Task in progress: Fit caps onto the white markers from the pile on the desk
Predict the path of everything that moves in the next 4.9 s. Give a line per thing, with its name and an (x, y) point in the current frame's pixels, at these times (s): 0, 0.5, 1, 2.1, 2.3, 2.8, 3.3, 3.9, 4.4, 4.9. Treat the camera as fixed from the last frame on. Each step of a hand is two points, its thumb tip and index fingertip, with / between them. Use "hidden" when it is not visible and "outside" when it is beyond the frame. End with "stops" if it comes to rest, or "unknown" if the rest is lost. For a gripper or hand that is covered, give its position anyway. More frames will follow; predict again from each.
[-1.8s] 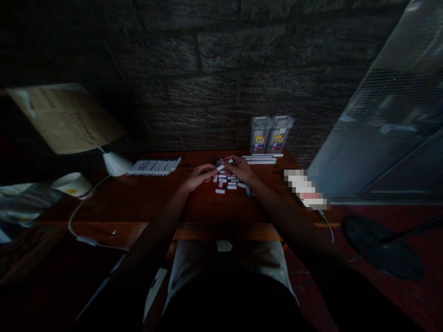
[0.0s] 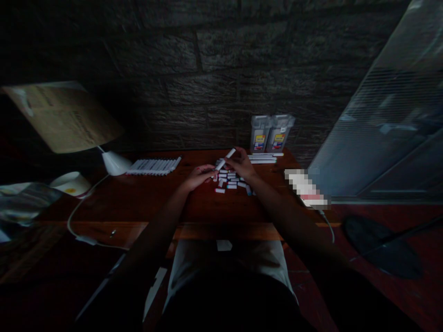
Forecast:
white marker: (225, 160) (228, 161) (229, 162) (238, 162) (236, 162) (241, 164) (243, 165) (241, 166) (238, 165) (236, 165)
right hand: (223, 158)/(232, 148) (231, 153)/(238, 147) (230, 150)/(235, 152) (236, 153)/(234, 152) (234, 152)/(232, 152) (251, 138)/(244, 157) (252, 140)/(245, 156) (251, 140)/(242, 156) (245, 139)/(237, 155) (238, 140)/(232, 153)

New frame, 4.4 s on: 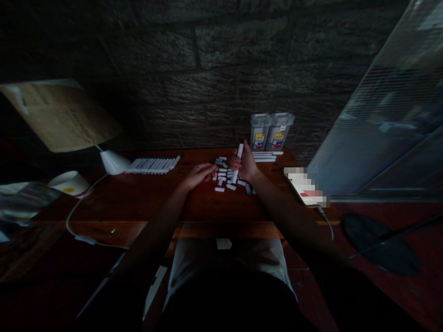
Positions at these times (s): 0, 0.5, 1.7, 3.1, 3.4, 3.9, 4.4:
right hand: (245, 137)/(236, 153) (238, 138)/(232, 152) (232, 142)/(233, 154) (247, 142)/(240, 155) (242, 142)/(238, 157) (245, 141)/(239, 156) (242, 145)/(238, 156)

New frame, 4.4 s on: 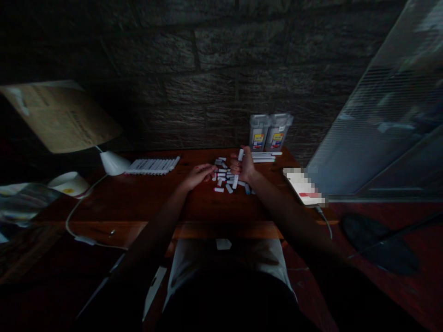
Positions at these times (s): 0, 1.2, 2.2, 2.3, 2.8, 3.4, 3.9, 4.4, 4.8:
right hand: (241, 146)/(237, 156) (231, 143)/(228, 152) (237, 143)/(233, 156) (236, 145)/(231, 156) (238, 142)/(235, 158) (239, 142)/(232, 156) stops

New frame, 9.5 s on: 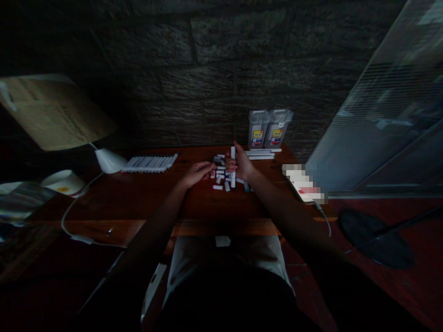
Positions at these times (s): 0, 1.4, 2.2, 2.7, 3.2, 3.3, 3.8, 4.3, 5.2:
right hand: (234, 140)/(229, 154) (233, 147)/(230, 152) (230, 143)/(228, 151) (228, 146)/(227, 154) (243, 137)/(239, 155) (240, 138)/(239, 155) (239, 141)/(239, 155) (240, 137)/(237, 156) (227, 141)/(227, 162)

